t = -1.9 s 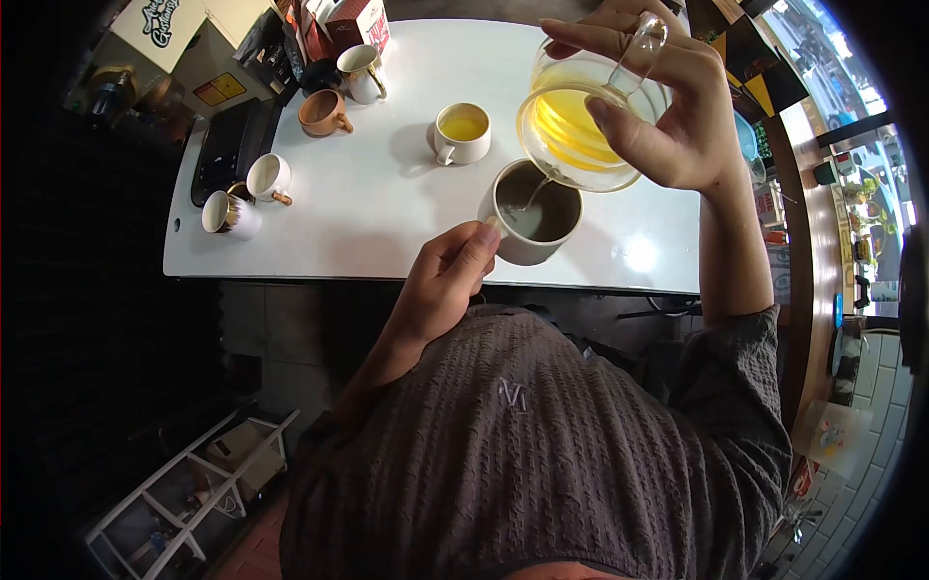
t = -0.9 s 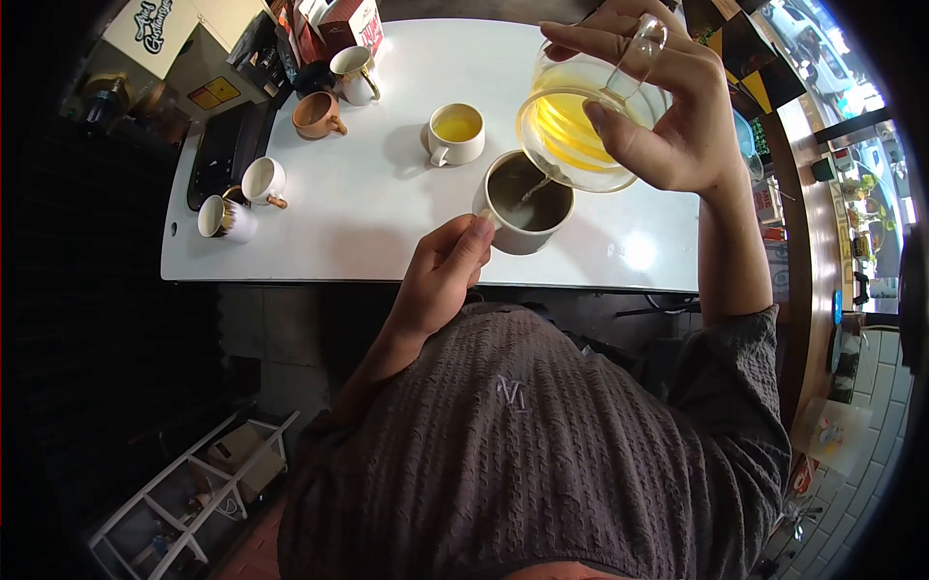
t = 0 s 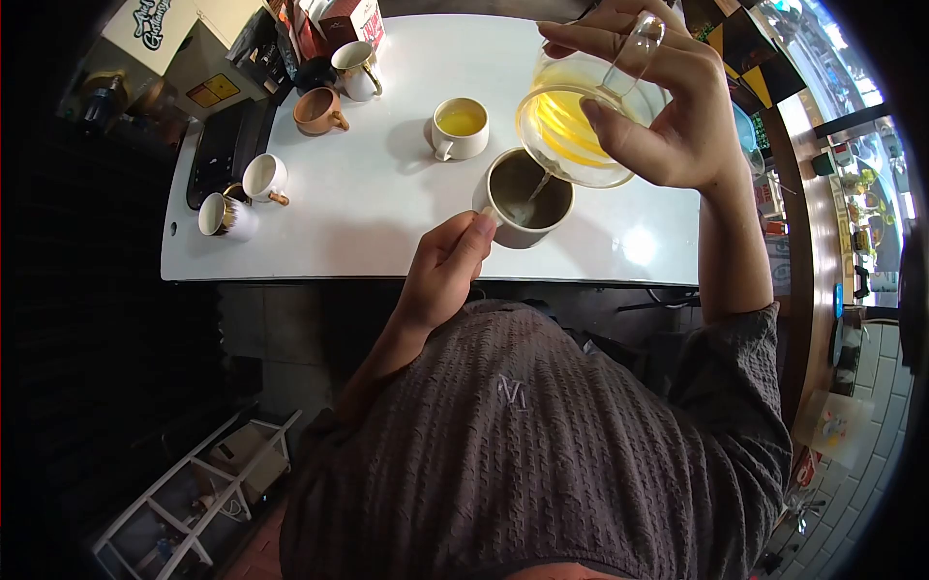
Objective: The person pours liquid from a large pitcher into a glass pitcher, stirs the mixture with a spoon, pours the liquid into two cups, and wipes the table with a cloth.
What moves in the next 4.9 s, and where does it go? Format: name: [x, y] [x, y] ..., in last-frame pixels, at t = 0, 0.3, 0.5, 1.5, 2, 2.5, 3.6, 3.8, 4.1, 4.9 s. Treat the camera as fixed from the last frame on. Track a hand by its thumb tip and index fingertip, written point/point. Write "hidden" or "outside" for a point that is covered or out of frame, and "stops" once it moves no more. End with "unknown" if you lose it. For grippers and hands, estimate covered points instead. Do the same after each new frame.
clear glass pitcher: [586, 113] [592, 113] [592, 115] [597, 112] [601, 116] [598, 120] [616, 126] [620, 122] [622, 110] [603, 97]
white mug with gray interior: [525, 197] [526, 198] [527, 199] [532, 195] [540, 200] [536, 204] [547, 200] [550, 196] [552, 185] [544, 180]
left hand: [483, 218]/[481, 256] [485, 215]/[485, 254] [485, 215]/[486, 252] [489, 212]/[485, 250] [495, 214]/[494, 255] [491, 218]/[491, 258] [502, 212]/[492, 251] [507, 210]/[496, 248] [508, 199]/[498, 236] [501, 195]/[496, 232]
right hand: [591, 113]/[570, 31] [597, 114]/[575, 32] [596, 114]/[572, 34] [599, 110]/[582, 34] [601, 115]/[583, 40] [601, 122]/[582, 46] [616, 131]/[602, 52] [619, 123]/[600, 47] [619, 117]/[601, 41] [600, 103]/[579, 29]

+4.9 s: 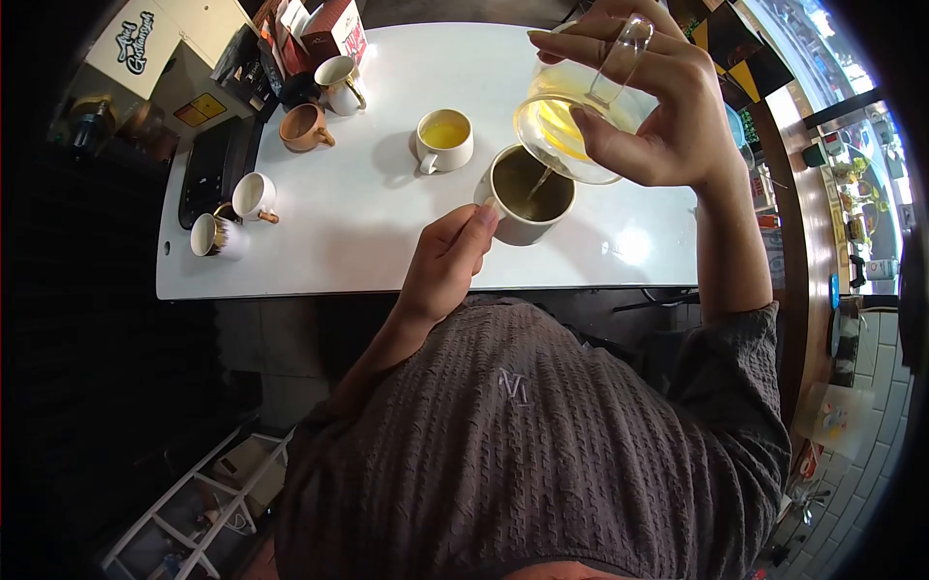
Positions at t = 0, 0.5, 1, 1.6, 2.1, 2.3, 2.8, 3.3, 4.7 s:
clear glass pitcher: [582, 110] [571, 109] [564, 112] [563, 126] [542, 125] [538, 123] [549, 114] [574, 113] [476, 86]
white mug with gray interior: [528, 193] [525, 196] [522, 200] [517, 205] [504, 207] [502, 205] [511, 199] [526, 194] [409, 224]
right hand: [579, 117]/[556, 40] [568, 123]/[542, 45] [556, 123]/[529, 47] [560, 143]/[528, 62] [539, 152]/[511, 60] [534, 147]/[502, 59] [547, 143]/[514, 59] [563, 132]/[536, 53] [468, 82]/[467, 56]

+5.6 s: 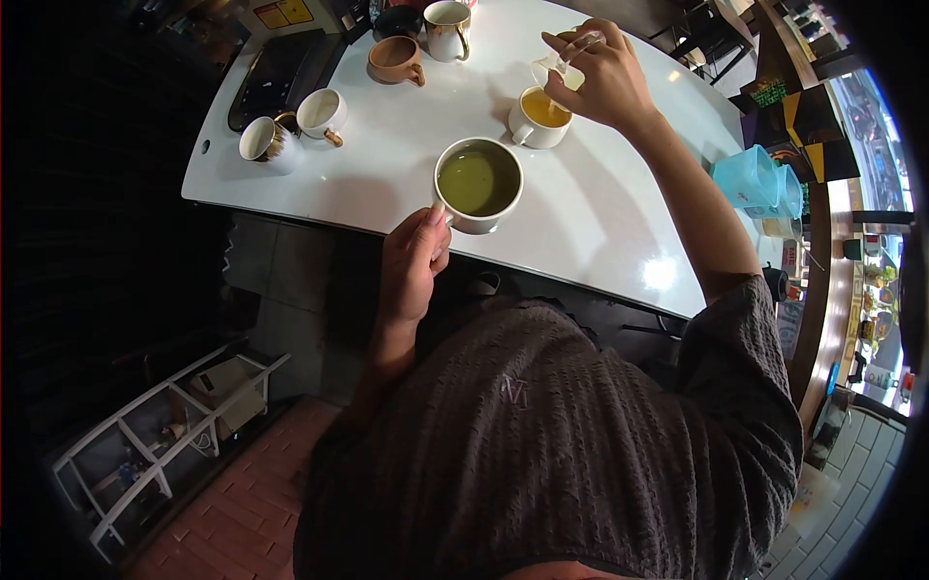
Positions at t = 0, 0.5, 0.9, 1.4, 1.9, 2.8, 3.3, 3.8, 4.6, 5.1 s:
clear glass pitcher: [569, 70] [575, 70] [616, 62] [623, 100] [635, 119] [739, 164] [718, 254] [710, 262] [713, 252] [714, 250]
white mug with gray interior: [490, 183] [481, 180] [508, 168] [558, 174] [567, 179] [616, 186] [599, 173] [600, 151] [602, 132] [602, 134]
right hand: [558, 70]/[548, 40] [567, 65]/[563, 35] [628, 50]/[621, 9] [631, 142]/[607, 81] [642, 168]/[609, 132] [755, 183]/[775, 144] [744, 266]/[736, 259] [736, 275]/[730, 265] [742, 263]/[739, 252] [747, 262]/[746, 252]

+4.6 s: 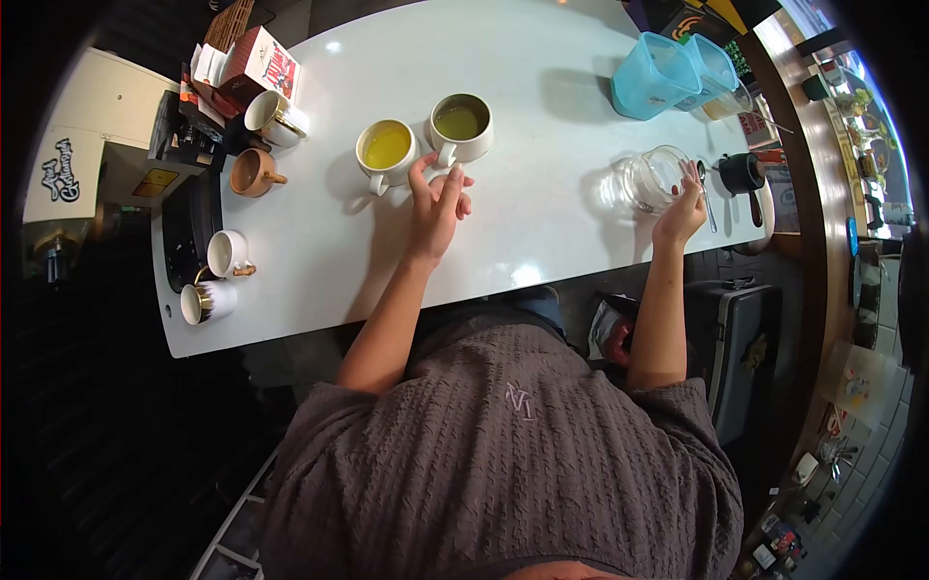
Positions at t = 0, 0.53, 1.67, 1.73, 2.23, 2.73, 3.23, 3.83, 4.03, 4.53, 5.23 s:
clear glass pitcher: [652, 180] [655, 173] [647, 159] stops
green cloth: hidden hidden hidden hidden [754, 352] [750, 345] [760, 344] [742, 237] [717, 205] [700, 193] [695, 228]
left hand: [454, 169]/[446, 163] [447, 212]/[454, 224] [529, 218]/[530, 227] [551, 220]/[550, 228] [708, 234]/[703, 228] [721, 224]/[707, 210] [731, 229]/[719, 212] [695, 224]/[690, 193] [681, 233]/[678, 207] [626, 218]/[617, 199] [592, 267]/[584, 258]
right hand: [690, 178]/[683, 164] [697, 171]/[694, 157] [689, 271]/[710, 259] [699, 284]/[719, 273] [749, 349]/[758, 360] [751, 345]/[764, 352] [767, 350]/[772, 348] [752, 249]/[759, 243] [715, 211]/[727, 201] [693, 204]/[705, 189] [687, 246]/[700, 226]

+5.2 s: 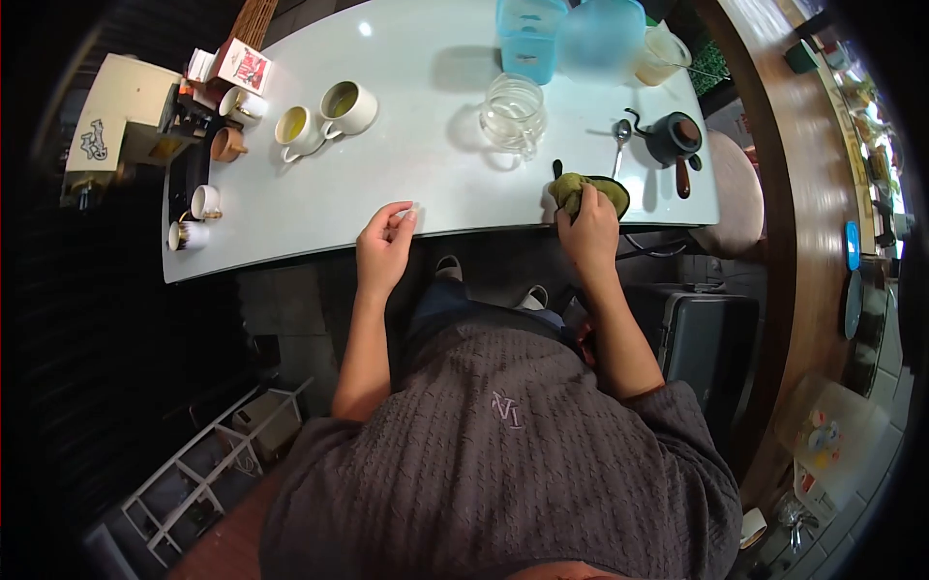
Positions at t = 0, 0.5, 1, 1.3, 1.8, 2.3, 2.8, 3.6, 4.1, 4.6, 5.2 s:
green cloth: [588, 194] [435, 173] [313, 172] [338, 178] [635, 281] [704, 367] stops
left hand: [412, 217]/[411, 210] [262, 221]/[268, 217] [234, 259]/[241, 256] [252, 244]/[258, 242] [475, 241]/[476, 236] [561, 259]/[559, 253] [432, 246]/[436, 242] [519, 258]/[521, 254] [586, 295]/[583, 291] [591, 298]/[590, 293] [561, 265]/[562, 261]
right hand: [564, 211]/[581, 189] [396, 191]/[406, 173] [291, 199]/[289, 183] [320, 217]/[318, 193] [634, 299]/[656, 289] [700, 349]/[713, 349] [620, 299]/[637, 297] [729, 367]/[751, 376] [722, 361]/[744, 362] [724, 361]/[749, 362] [720, 366]/[747, 374]

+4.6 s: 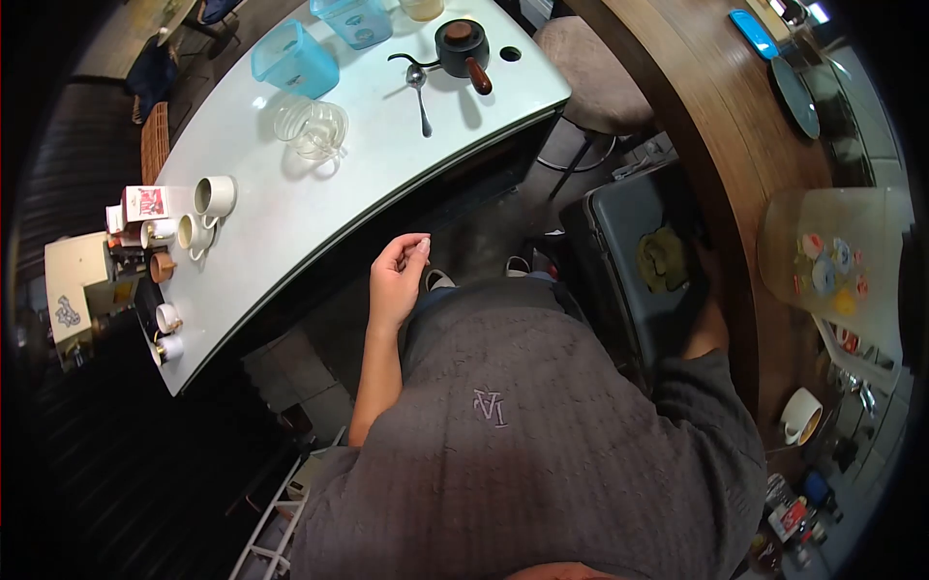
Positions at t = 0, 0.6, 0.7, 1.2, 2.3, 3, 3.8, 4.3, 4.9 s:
left hand: [426, 244]/[429, 239] [384, 230]/[389, 226] [383, 232]/[389, 227] [398, 243]/[402, 239] unknown
right hand: [684, 236]/[717, 224] [680, 244]/[720, 239] [680, 247]/[723, 243] [683, 241]/[727, 228] unknown

